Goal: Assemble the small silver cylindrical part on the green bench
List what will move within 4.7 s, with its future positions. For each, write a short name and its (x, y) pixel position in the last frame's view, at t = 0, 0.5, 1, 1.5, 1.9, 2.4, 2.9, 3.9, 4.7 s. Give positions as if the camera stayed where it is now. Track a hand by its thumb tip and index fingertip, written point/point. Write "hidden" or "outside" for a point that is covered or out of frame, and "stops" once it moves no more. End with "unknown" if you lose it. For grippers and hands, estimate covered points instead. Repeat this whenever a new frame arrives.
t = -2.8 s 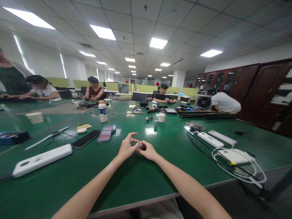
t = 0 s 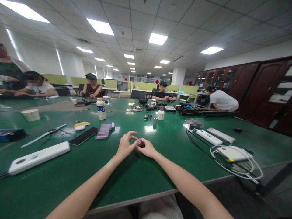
left hand: (138, 140)/(137, 134) (138, 138)/(136, 131) (133, 145)/(132, 140) (139, 140)/(137, 135) (139, 141)/(138, 134) (139, 140)/(138, 133) (139, 139)/(137, 132) (134, 138)/(131, 135) (139, 139)/(136, 135)
right hand: (134, 148)/(136, 143) (134, 148)/(136, 143) (134, 148)/(136, 143) (134, 148)/(136, 144) (134, 148)/(136, 142) (135, 150)/(135, 140) (135, 150)/(137, 133) (135, 148)/(134, 144) (135, 149)/(135, 144)

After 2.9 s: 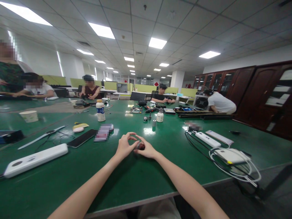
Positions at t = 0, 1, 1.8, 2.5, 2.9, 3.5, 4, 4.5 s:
left hand: (138, 142)/(136, 135) (133, 140)/(130, 137) (138, 141)/(135, 137) (138, 143)/(137, 135) (138, 143)/(136, 135) (131, 140)/(129, 135) (132, 141)/(130, 137) (137, 142)/(135, 136)
right hand: (134, 152)/(136, 135) (134, 151)/(133, 146) stops

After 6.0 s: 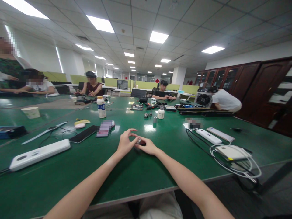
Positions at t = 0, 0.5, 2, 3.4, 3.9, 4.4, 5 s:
left hand: (139, 137)/(137, 131) (131, 142)/(130, 139) (138, 139)/(138, 133) unknown

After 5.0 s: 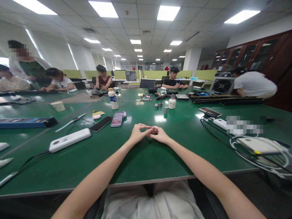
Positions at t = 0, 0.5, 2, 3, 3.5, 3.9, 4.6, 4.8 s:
left hand: (151, 130)/(151, 128) (149, 128)/(149, 127) (150, 129)/(150, 129) (152, 128)/(151, 123) (151, 129)/(150, 121) (150, 128)/(150, 121) (144, 128)/(143, 121) (143, 131)/(142, 126)

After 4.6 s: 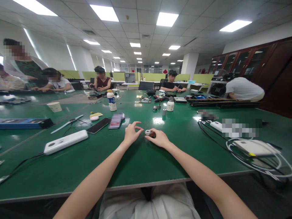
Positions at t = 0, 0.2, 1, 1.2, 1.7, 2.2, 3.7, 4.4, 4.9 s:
left hand: (143, 130)/(142, 123) (141, 133)/(141, 128) (148, 130)/(146, 124) stops

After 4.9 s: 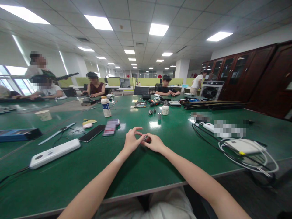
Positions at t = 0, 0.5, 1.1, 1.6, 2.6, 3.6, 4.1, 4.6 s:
left hand: (144, 135)/(143, 129) (137, 138)/(137, 133) (142, 133)/(140, 128) (144, 136)/(143, 130) (144, 136)/(143, 131) (144, 136)/(143, 130) (144, 135)/(143, 130) (137, 138)/(136, 133)

